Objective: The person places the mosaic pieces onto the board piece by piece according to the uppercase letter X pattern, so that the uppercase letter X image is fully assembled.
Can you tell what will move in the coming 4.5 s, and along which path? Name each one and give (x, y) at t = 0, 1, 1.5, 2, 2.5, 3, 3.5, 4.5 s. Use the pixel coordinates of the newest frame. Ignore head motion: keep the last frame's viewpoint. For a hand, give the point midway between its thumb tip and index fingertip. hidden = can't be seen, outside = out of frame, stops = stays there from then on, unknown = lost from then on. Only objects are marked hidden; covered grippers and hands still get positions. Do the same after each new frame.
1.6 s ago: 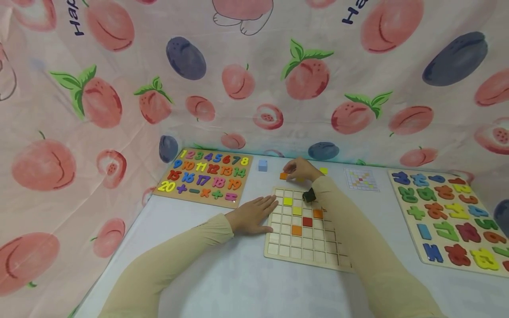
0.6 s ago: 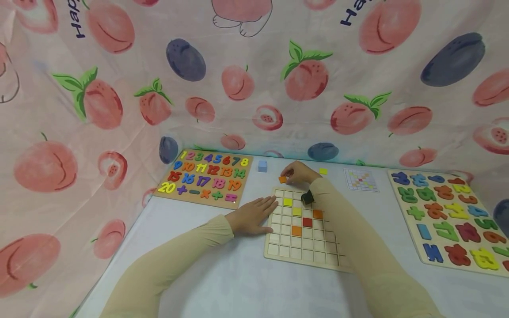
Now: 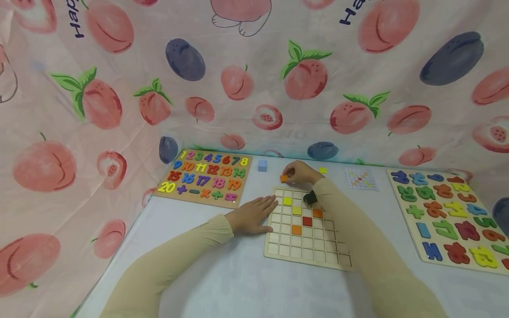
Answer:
orange square mosaic tile: (284, 178) (294, 186) (298, 205) (293, 223) (288, 235) (286, 237) stops
right hand: (286, 180) (295, 188) (300, 206) (295, 225) (289, 236) (288, 237) (289, 237) (291, 231)

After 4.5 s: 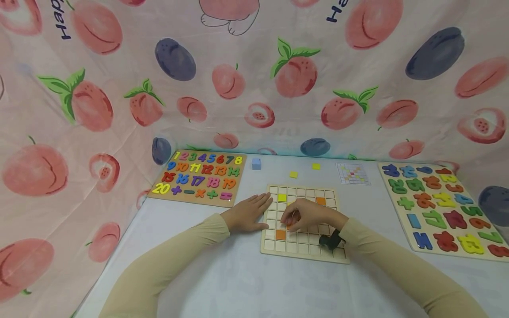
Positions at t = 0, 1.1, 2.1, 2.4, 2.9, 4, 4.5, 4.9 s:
yellow square mosaic tile: (293, 175) (293, 175) (293, 174) (293, 175) (291, 176) (291, 175) (298, 171) (307, 182)
right hand: (286, 227) (299, 178) (296, 174) (295, 176) (291, 177) (293, 176) (300, 173) (308, 184)

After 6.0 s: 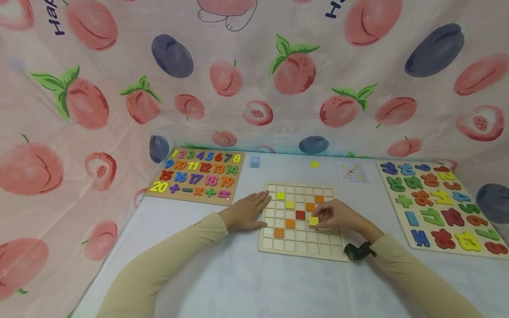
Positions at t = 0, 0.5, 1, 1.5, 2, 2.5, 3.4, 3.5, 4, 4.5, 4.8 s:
yellow square mosaic tile: (314, 164) (314, 164) (314, 164) (314, 164) (314, 164) (314, 164) (315, 164) (314, 164) (313, 165) (306, 170) (306, 170)
right hand: (315, 223) (314, 226) (315, 226) (316, 209) (321, 180) (321, 161) (318, 155) (318, 157) (314, 163) (307, 168) (307, 170)

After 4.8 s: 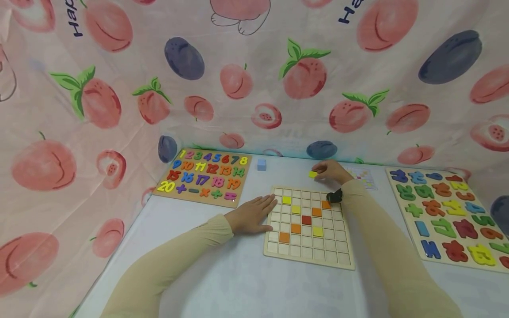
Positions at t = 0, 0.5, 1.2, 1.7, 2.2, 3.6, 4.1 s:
yellow square mosaic tile: (313, 175) (314, 177) (316, 181) (323, 197) (327, 222) (331, 243) hidden
right hand: (314, 174) (315, 177) (317, 183) (323, 199) (328, 224) (332, 243) unknown

